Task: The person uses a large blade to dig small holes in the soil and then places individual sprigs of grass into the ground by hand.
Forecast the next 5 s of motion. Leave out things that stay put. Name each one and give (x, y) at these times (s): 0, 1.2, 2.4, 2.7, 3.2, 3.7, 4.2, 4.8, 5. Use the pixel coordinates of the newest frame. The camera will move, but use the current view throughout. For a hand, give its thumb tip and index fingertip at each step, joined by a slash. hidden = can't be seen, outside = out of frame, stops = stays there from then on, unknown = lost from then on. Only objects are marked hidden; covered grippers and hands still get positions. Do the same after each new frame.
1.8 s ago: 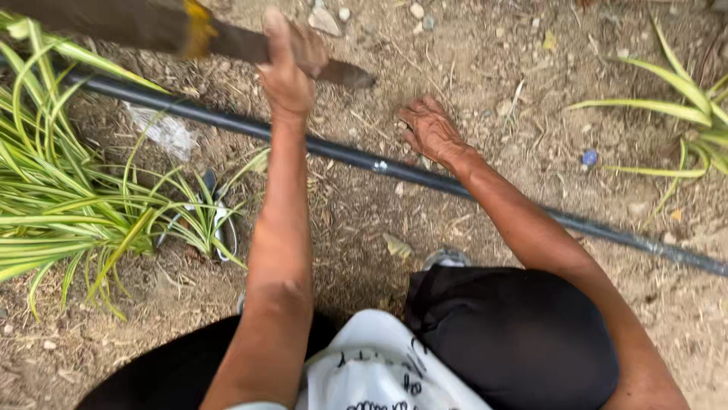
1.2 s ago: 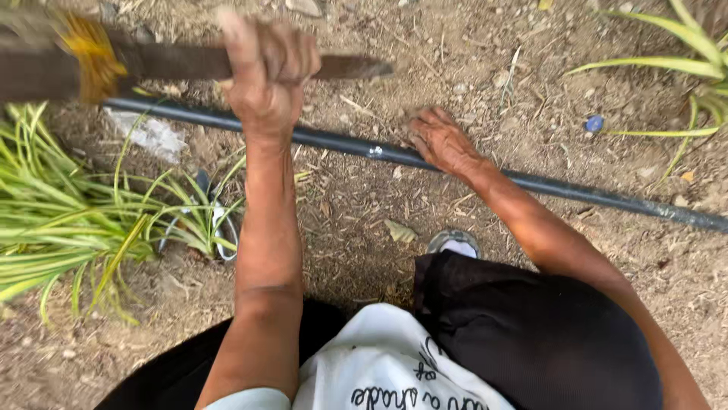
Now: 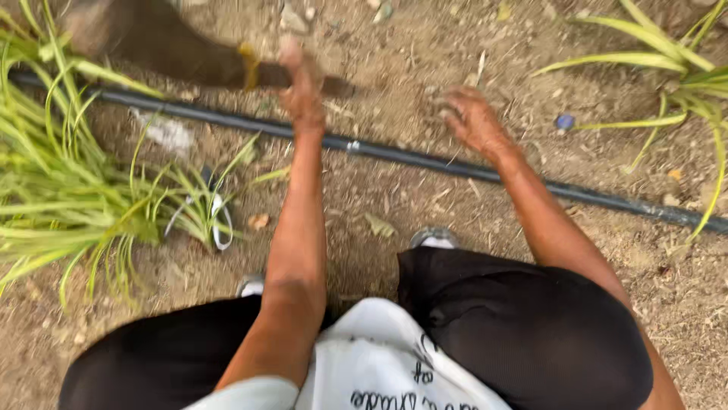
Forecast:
machete with yellow-banded wooden handle: (273, 75) (201, 48) (212, 66) (206, 62) (437, 137) (446, 206) (416, 55) (512, 147) (421, 46)
left hand: (305, 49)/(316, 51) (192, 29)/(223, 45) (211, 46)/(239, 43) (198, 47)/(230, 68) (442, 137)/(445, 147) (464, 202)/(469, 199) (445, 51)/(450, 52) (507, 143)/(512, 143) (445, 33)/(452, 41)
right hand: (439, 120)/(433, 105) (415, 113)/(409, 102) (395, 136)/(390, 126) (425, 127)/(419, 117) (469, 137)/(463, 123) (520, 155)/(517, 142) (517, 140)/(513, 129) (585, 137)/(575, 125) (514, 111)/(509, 105)

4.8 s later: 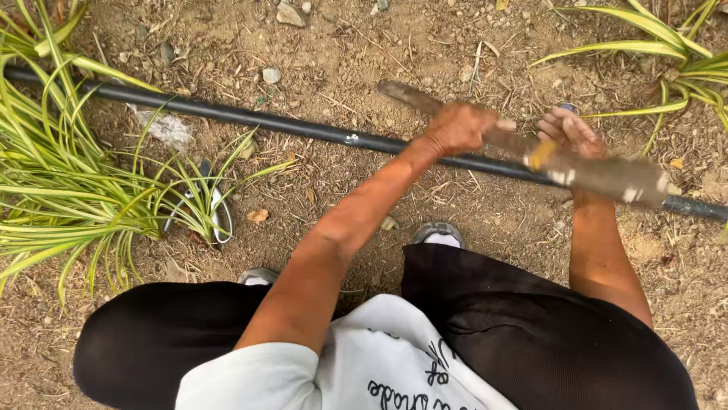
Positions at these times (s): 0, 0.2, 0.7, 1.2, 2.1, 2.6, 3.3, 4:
machete with yellow-banded wooden handle: (495, 134) (399, 35) (203, 32) (204, 42) (135, 129) (230, 180) (261, 124) (261, 124)
left hand: (490, 131)/(495, 130) (423, 23)/(429, 30) (218, 22)/(250, 46) (207, 31)/(229, 22) (93, 143)/(124, 128) (233, 138)/(241, 125) (395, 81)/(375, 61) (402, 136)/(406, 125)
right hand: (563, 122)/(554, 111) (495, 99)/(491, 94) (367, 93)/(366, 58) (366, 95)/(371, 49) (344, 97)/(357, 82) (348, 102)/(357, 91) (411, 129)/(413, 121) (371, 76)/(372, 64)

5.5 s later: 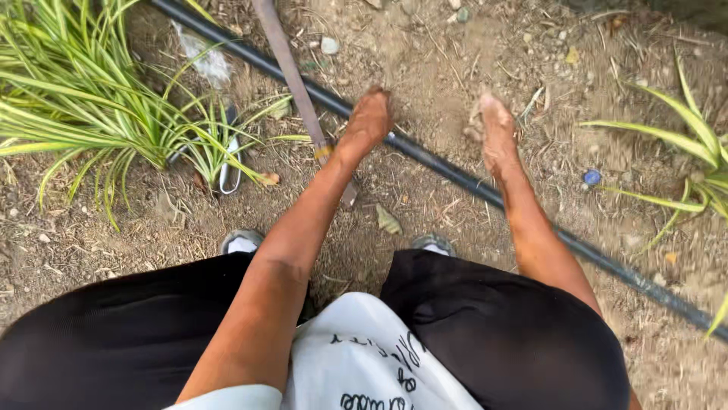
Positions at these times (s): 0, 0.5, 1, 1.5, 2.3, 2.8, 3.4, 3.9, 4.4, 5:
machete with yellow-banded wooden handle: (296, 85) (296, 85) (296, 85) (294, 88) (249, 99) (283, 37) (316, 25) (271, 43) (269, 62) (227, 89)
left hand: (394, 110)/(390, 106) (436, 75)/(422, 46) (441, 136)/(443, 118) (300, 56)/(273, 34) (329, 62)/(337, 35) (374, 58)/(354, 48) (380, 51)/(370, 30) (390, 76)/(373, 79) (396, 85)/(370, 79) (365, 79)/(357, 86)
right hand: (484, 97)/(476, 88) (541, 108)/(525, 125) (437, 78)/(433, 67) (394, 82)/(410, 60) (395, 82)/(408, 82) (409, 99)/(414, 90) (416, 138)/(422, 118) (418, 186)/(440, 138) (449, 163)/(437, 117) (400, 95)/(405, 77)

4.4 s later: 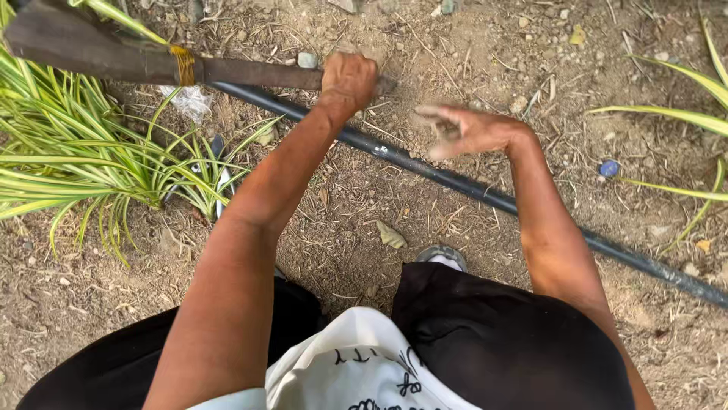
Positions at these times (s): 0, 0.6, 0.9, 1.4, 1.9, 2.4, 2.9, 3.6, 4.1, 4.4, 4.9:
machete with yellow-banded wooden handle: (250, 73) (212, 106) (272, 50) (264, 145) (233, 175) (273, 61) (247, 47) (250, 187) (285, 140) (306, 117) (306, 117)
variegated grass sprig: hidden hidden hidden hidden hidden hidden hidden hidden (111, 168) (111, 168) (133, 146)
left hand: (379, 80)/(353, 77) (345, 77)/(338, 86) (369, 53)/(361, 48) (367, 104)/(357, 101) (326, 95)/(318, 99) (365, 56)/(362, 49) (369, 64)/(356, 63) (330, 121)/(314, 115) (293, 70)/(287, 59) (210, 67)/(204, 57) (186, 154)/(173, 154)
right hand: (431, 151)/(418, 107) (384, 89)/(387, 71) (387, 85)/(390, 72) (397, 86)/(396, 74) (386, 84)/(400, 82) (436, 126)/(438, 113) (454, 108)/(457, 98) (389, 92)/(390, 71) (396, 73)/(407, 61) (409, 69)/(417, 68) (405, 70)/(417, 58)

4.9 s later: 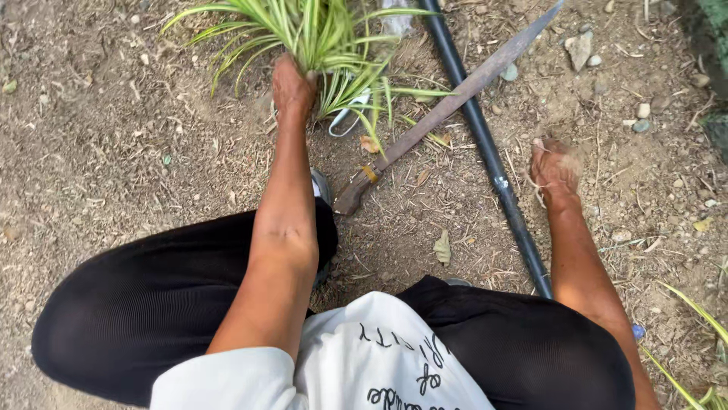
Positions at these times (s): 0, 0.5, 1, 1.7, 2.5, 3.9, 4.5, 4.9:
variegated grass sprig: (298, 34) (522, 52) (614, 135) (714, 210) outside outside (722, 198) (680, 143)
left hand: (311, 71)/(300, 63) (492, 60)/(496, 52) (579, 147)/(585, 143) (621, 207)/(622, 200) (621, 182)/(620, 192) (632, 177)/(640, 172) (634, 162)/(630, 161) (580, 149)/(582, 133)
right hand: (536, 144)/(546, 142) (530, 156)/(538, 147) (575, 226)/(583, 219) (649, 211)/(650, 203) (660, 218)/(664, 198) (675, 191)/(670, 182) (659, 185)/(661, 174) (603, 148)/(603, 143)

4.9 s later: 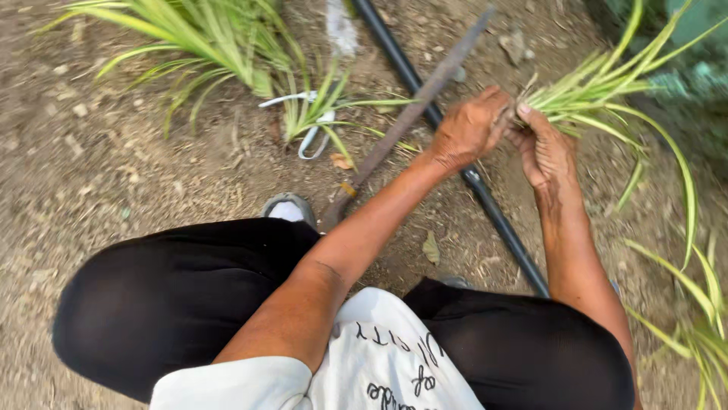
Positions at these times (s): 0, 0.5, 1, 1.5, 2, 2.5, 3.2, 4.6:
variegated grass sprig: (580, 91) (475, 75) (477, 50) (531, 65) (602, 128) (615, 143) (623, 162) (632, 177)
single long grass leaf: hidden hidden hidden hidden hidden hidden (534, 96) (483, 296)
left hand: (506, 116)/(506, 100) (386, 95)/(388, 97) (189, 64)/(197, 55) (472, 96)/(474, 88) (548, 151)/(548, 137) (571, 154)/(570, 149) (579, 159)/(549, 192) (571, 185)/(571, 174)
right hand: (527, 112)/(527, 107) (441, 83)/(447, 78) (449, 73)/(451, 57) (504, 104)/(511, 77) (570, 147)/(564, 141) (593, 158)/(585, 159) (606, 168)/(597, 172) (590, 181)/(583, 170)

